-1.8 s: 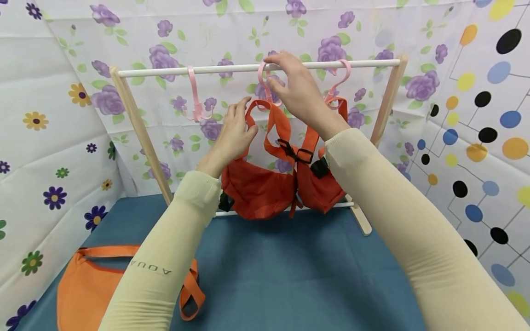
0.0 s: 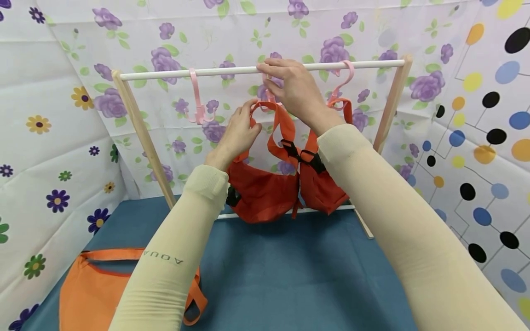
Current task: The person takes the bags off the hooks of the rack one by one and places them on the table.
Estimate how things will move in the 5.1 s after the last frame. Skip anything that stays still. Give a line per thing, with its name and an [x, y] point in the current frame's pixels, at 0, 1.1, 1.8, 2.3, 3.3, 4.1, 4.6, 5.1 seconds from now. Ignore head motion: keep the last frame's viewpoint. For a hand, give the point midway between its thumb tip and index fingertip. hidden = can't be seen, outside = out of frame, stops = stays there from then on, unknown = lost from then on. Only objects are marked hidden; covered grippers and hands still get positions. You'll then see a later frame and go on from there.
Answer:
dark orange waist bag with black buckle: [263, 190] [261, 193] [255, 199] [259, 195] [252, 203] [251, 210] [250, 213] [250, 217]
left hand: [256, 113] [253, 104] [254, 96] [252, 96] [244, 98] [244, 105] stops
right hand: [258, 77] [258, 77] [258, 76] [258, 76] [266, 67] [280, 100] [275, 131] [273, 153]

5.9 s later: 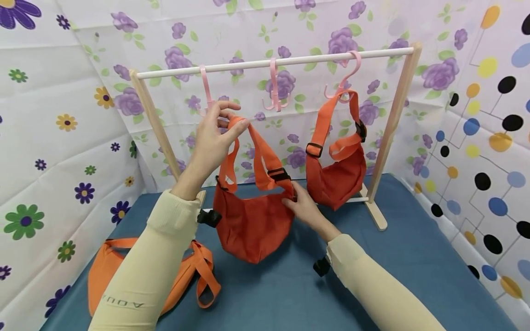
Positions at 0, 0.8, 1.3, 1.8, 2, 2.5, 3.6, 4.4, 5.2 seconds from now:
dark orange waist bag with black buckle: [253, 222] [247, 233] [255, 230] [271, 227] [275, 225] [278, 218] [273, 232] [276, 262] [277, 268]
left hand: [242, 116] [208, 149] [215, 171] [231, 191] [236, 199] [237, 210] [222, 210] [228, 231] [230, 241]
right hand: [278, 190] [284, 188] [292, 175] [297, 168] [300, 164] [307, 160] [317, 190] [321, 222] [322, 241]

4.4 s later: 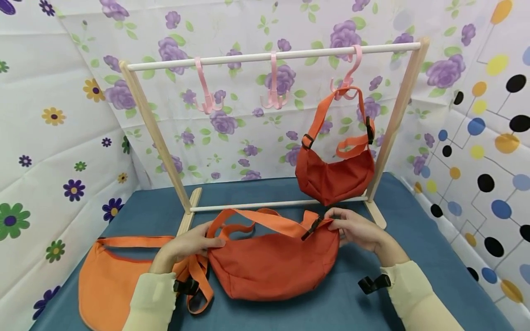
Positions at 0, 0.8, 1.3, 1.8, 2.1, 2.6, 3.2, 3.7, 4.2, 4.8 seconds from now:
left hand: [225, 231] [226, 241] [224, 246] [224, 248] [226, 243] [228, 240] [226, 243] [228, 240] [229, 238] [229, 228]
right hand: [321, 222] [321, 242] [319, 243] [320, 242] [320, 242] [320, 242] [319, 242] [320, 239] [321, 233] [320, 227]

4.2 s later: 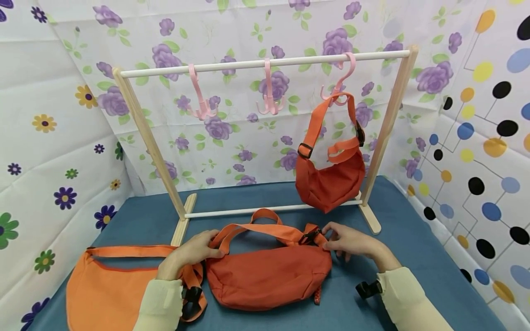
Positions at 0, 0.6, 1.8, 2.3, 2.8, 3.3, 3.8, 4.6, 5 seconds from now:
left hand: [224, 244] [225, 234] [229, 216] [235, 217] [243, 220] [249, 221] [258, 215] [273, 204] [278, 194]
right hand: [317, 237] [315, 231] [309, 230] [310, 223] [313, 217] [317, 213] [324, 205] [334, 190] [337, 182]

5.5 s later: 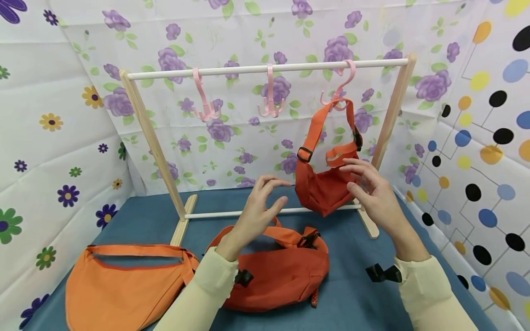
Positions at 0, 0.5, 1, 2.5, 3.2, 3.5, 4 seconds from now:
left hand: [286, 190] [292, 183] [299, 173] [308, 137] [316, 121] [317, 117] [322, 113]
right hand: [339, 176] [342, 170] [344, 163] [344, 113] [347, 90] [346, 81] [343, 75]

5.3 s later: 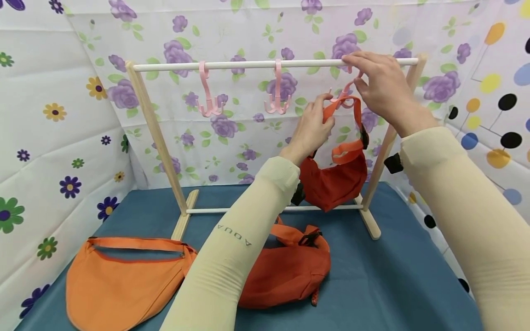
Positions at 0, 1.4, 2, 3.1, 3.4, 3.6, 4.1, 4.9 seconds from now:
dark orange waist bag with black buckle: [334, 179] [324, 182] [327, 187] [324, 195] [324, 195] [323, 198] [321, 208] [327, 201]
left hand: [328, 107] [341, 99] [344, 98] [341, 104] [342, 103] [341, 103] [311, 118] [267, 169]
right hand: [344, 70] [344, 71] [346, 70] [359, 135] [349, 161] [341, 174] [343, 179] [359, 145]

